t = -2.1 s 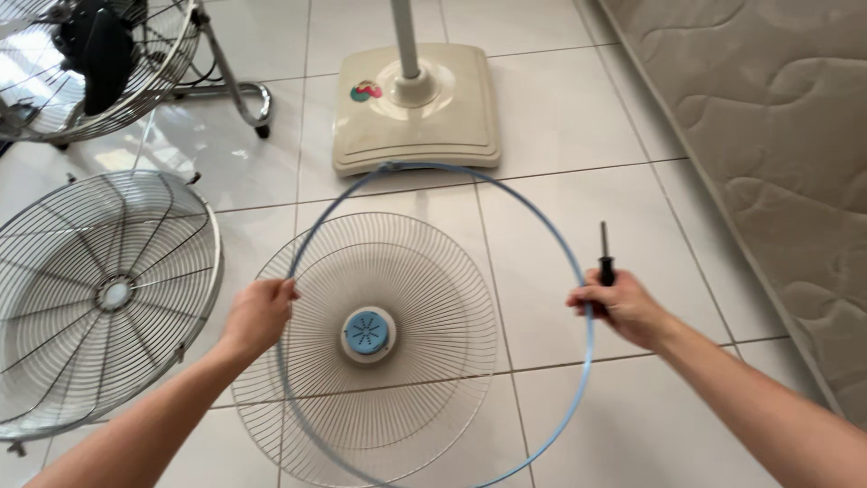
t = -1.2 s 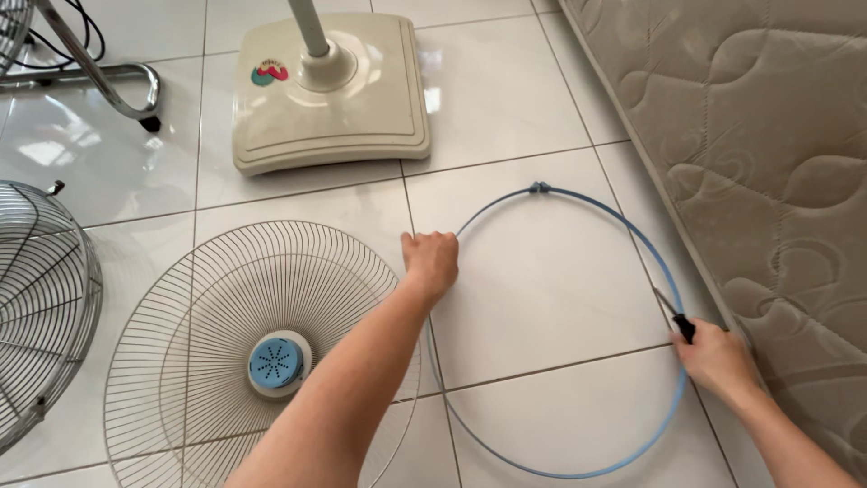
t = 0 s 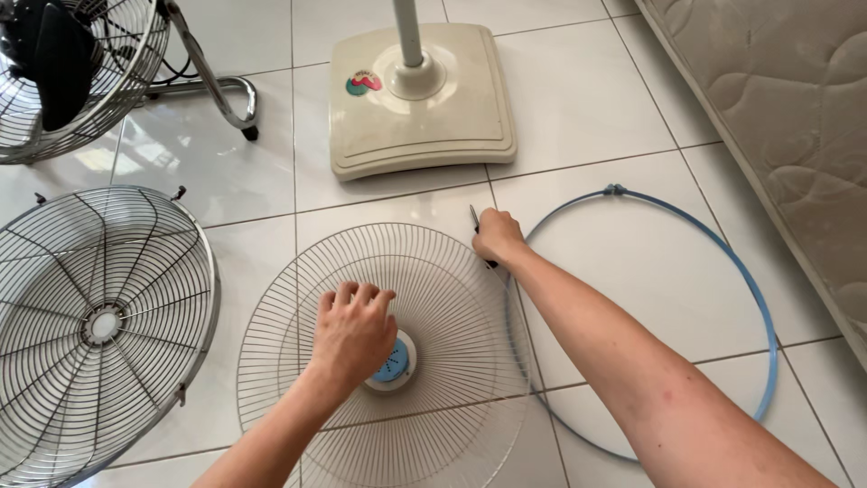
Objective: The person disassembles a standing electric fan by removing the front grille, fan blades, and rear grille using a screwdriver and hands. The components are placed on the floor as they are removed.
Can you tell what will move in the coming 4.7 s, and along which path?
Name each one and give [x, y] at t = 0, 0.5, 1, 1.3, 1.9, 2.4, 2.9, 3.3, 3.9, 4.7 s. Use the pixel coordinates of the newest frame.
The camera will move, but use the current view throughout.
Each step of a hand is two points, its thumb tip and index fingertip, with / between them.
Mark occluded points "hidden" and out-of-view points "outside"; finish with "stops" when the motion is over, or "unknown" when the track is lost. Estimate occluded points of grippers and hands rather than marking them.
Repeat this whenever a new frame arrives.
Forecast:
black-handled screwdriver: [482, 239] [477, 244] [477, 283] stops
left hand: [387, 318]/[388, 293] [361, 271]/[353, 240] [370, 199]/[324, 133] [311, 60]/outside outside outside outside unknown
right hand: [485, 239]/[487, 237] [473, 237]/[495, 232] [520, 180]/[515, 118] [599, 33]/outside outside outside outside unknown

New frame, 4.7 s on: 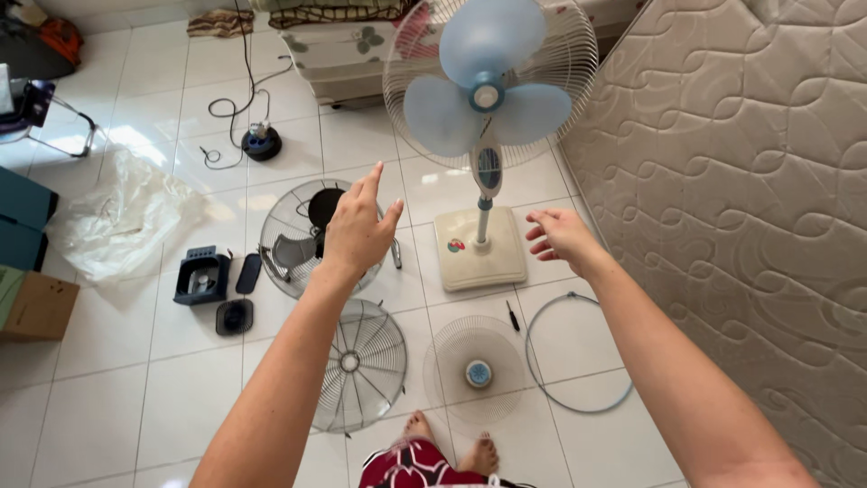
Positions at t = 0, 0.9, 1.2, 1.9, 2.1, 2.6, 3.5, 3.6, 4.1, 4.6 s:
white blade cap knob: [485, 96] [485, 96] [485, 96] [493, 122] stops
left hand: [399, 206]/[376, 165] [426, 94]/[407, 52] [445, 54]/[428, 22] [451, 46]/[452, 51] [448, 47]/[451, 51] [446, 54]/[447, 63] stops
right hand: [534, 214]/[527, 223] [526, 156]/[515, 169] [495, 126]/[488, 139] [500, 113]/[480, 127] [497, 108]/[484, 124] [485, 111]/[490, 134] [490, 103]/[495, 125] [496, 114]/[484, 137] [497, 104]/[484, 129] [505, 111]/[491, 133]

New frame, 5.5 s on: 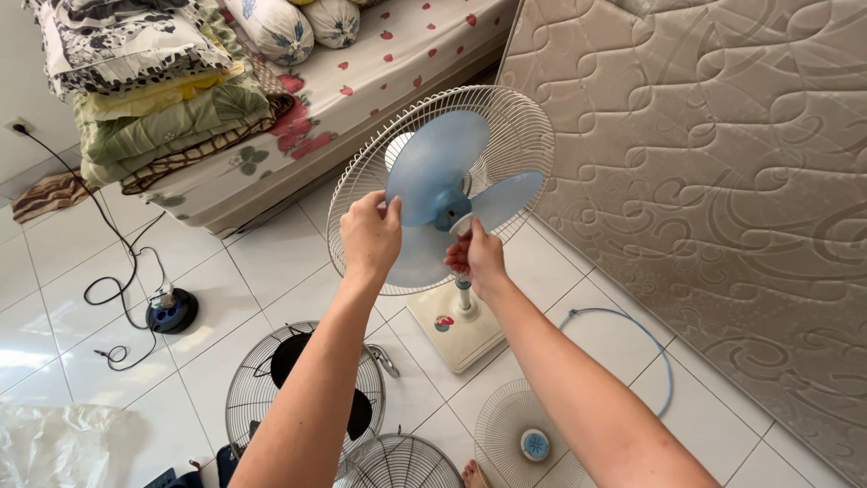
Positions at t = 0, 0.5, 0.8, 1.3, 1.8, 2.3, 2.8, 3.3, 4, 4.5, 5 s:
white blade cap knob: [463, 225] [471, 274] [539, 328] [643, 374] [554, 362] [532, 368] [513, 373] stops
blue three-blade fan propeller: [451, 209] [443, 213] [443, 213] [443, 213] [443, 213] [443, 213] [443, 213] [443, 213] [449, 228] [455, 224] [470, 249]
left hand: [396, 199]/[393, 195] [459, 295]/[443, 266] [552, 350]/[544, 321] [622, 412]/[609, 386] [533, 416]/[521, 394] [482, 451]/[472, 436] [500, 383]/[491, 364] [529, 358]/[511, 330] [436, 374]/[408, 341] [411, 395]/[398, 369] [425, 384]/[407, 355]
right hand: [476, 218]/[458, 239] [491, 270]/[469, 288] [561, 326]/[543, 329] [664, 367]/[656, 372] [559, 353]/[564, 354] [511, 352]/[512, 349] [531, 358]/[535, 349] [573, 339]/[577, 321] [442, 250]/[477, 210] [436, 236]/[471, 208] [446, 259]/[483, 231]

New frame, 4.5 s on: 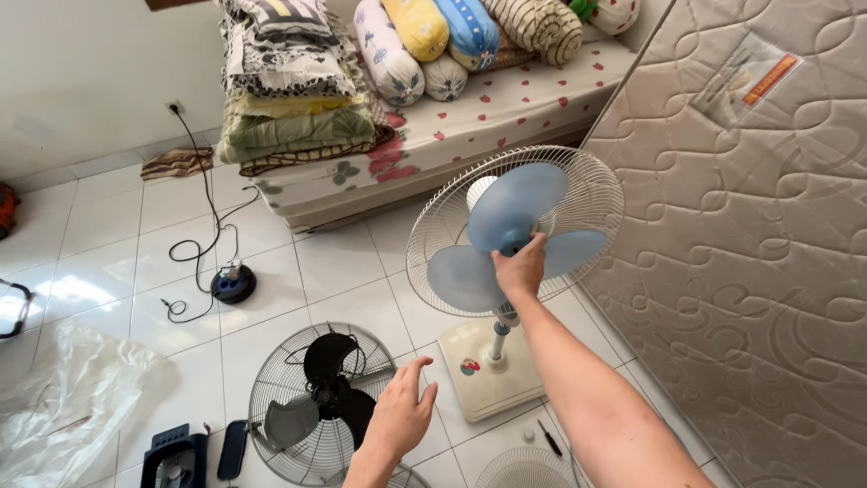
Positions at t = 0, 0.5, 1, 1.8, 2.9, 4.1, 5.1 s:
blue three-blade fan propeller: [513, 244] [523, 268] [649, 413] [669, 486] [619, 456] outside outside
left hand: [434, 385]/[427, 359] [451, 376]/[440, 346] [585, 475]/[571, 440] outside outside/[528, 475] [481, 472]/[464, 438] [445, 283]/[437, 241]
right hand: [493, 251]/[532, 234] [498, 272]/[539, 255] [627, 426]/[663, 402] outside/[676, 473] [606, 462]/[614, 438] [558, 382]/[563, 357] [502, 276]/[528, 270]

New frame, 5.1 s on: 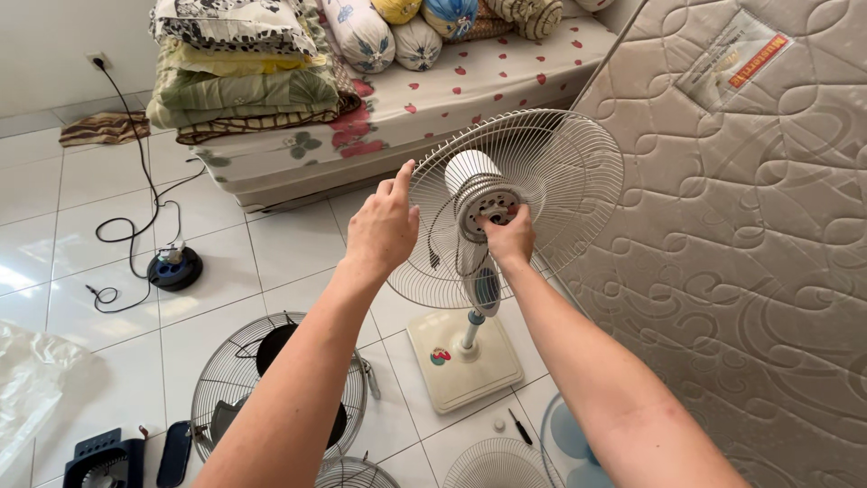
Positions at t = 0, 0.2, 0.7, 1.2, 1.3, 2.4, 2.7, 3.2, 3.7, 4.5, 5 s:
left hand: [414, 214]/[406, 163] [389, 209]/[406, 160] [388, 215]/[404, 166] stops
right hand: [477, 218]/[506, 213] [480, 222]/[504, 212] [480, 226]/[505, 212] [499, 225]/[492, 211] [503, 226]/[490, 213] [484, 224]/[488, 213] [493, 227]/[511, 208] [479, 232]/[491, 225] [476, 221]/[491, 214] [481, 223]/[493, 217] [478, 224]/[502, 214]

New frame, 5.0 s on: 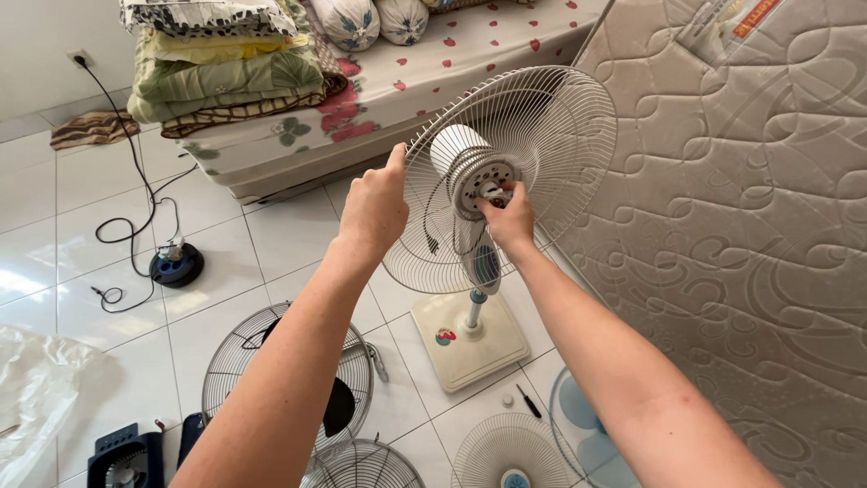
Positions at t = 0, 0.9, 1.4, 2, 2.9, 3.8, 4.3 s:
white grille lock nut: [494, 194] [585, 266] [684, 415] [645, 451] hidden [538, 390] [538, 390]
left hand: [387, 201]/[396, 142] [413, 195]/[399, 121] [596, 385]/[616, 340] [596, 468]/[595, 437] [488, 453]/[489, 428] [563, 390]/[550, 361] [564, 403]/[528, 362]
right hand: [477, 201]/[501, 188] [571, 273]/[585, 252] [694, 414]/[683, 407] [644, 454]/[642, 449] [533, 367]/[530, 360] [637, 373]/[644, 351] [711, 319]/[719, 276]

